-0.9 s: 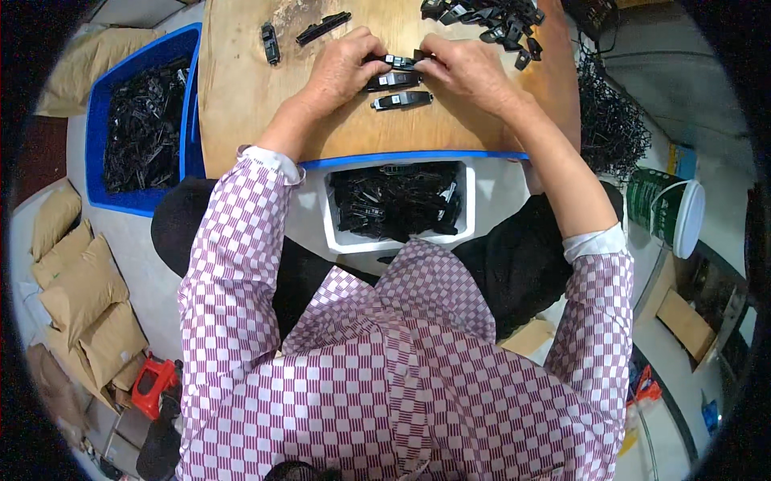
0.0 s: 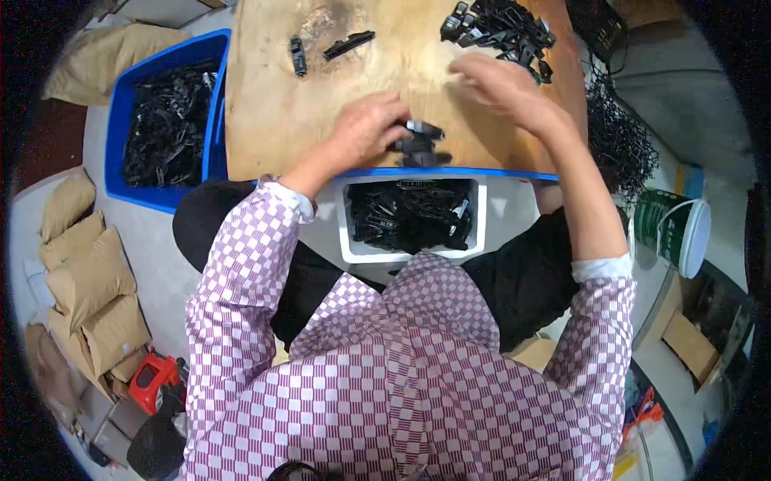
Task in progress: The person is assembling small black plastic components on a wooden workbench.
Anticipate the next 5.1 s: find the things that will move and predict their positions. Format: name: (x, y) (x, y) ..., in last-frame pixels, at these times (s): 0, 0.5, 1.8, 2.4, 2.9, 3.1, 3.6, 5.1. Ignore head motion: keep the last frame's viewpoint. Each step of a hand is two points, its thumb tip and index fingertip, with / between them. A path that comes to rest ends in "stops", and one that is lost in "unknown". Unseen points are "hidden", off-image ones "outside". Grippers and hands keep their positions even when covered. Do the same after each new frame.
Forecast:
long black plastic latch body: (348, 44) (375, 53) (408, 92) (408, 102) (401, 100) (401, 100) (401, 100) (407, 121)
long black plastic latch body: (298, 55) (298, 55) (298, 55) (298, 55) (373, 77) (373, 78) (396, 70) (393, 114)
small black plastic cap: hidden (487, 85) (431, 97) hidden hidden hidden hidden hidden
small black plastic cap: hidden hidden hidden hidden (449, 45) (454, 48) (446, 77) hidden
left hand: (404, 122)/(404, 111) (374, 72)/(370, 66) (393, 91)/(388, 84) (369, 84)/(366, 71) (359, 71)/(367, 56) (359, 72)/(365, 61) (382, 77)/(381, 66) (387, 108)/(384, 100)
right hand: (466, 91)/(459, 77) (493, 91)/(488, 76) (429, 103)/(445, 96) (445, 55)/(459, 44) (471, 77)/(474, 69) (459, 42)/(464, 34) (447, 65)/(444, 58) (406, 102)/(414, 91)

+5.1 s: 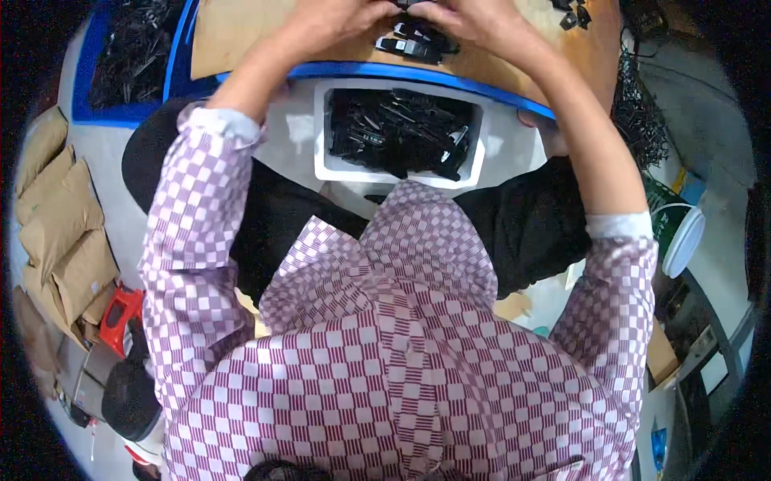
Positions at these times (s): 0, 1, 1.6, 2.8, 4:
left hand: (396, 6)/outside (380, 154)/(396, 130) (370, 140)/(386, 126) (307, 145)/(308, 126) (370, 261)/(372, 235)
right hand: (421, 5)/outside (417, 130)/(414, 100) (419, 112)/(410, 93) (496, 163)/(501, 162) (480, 234)/(486, 214)

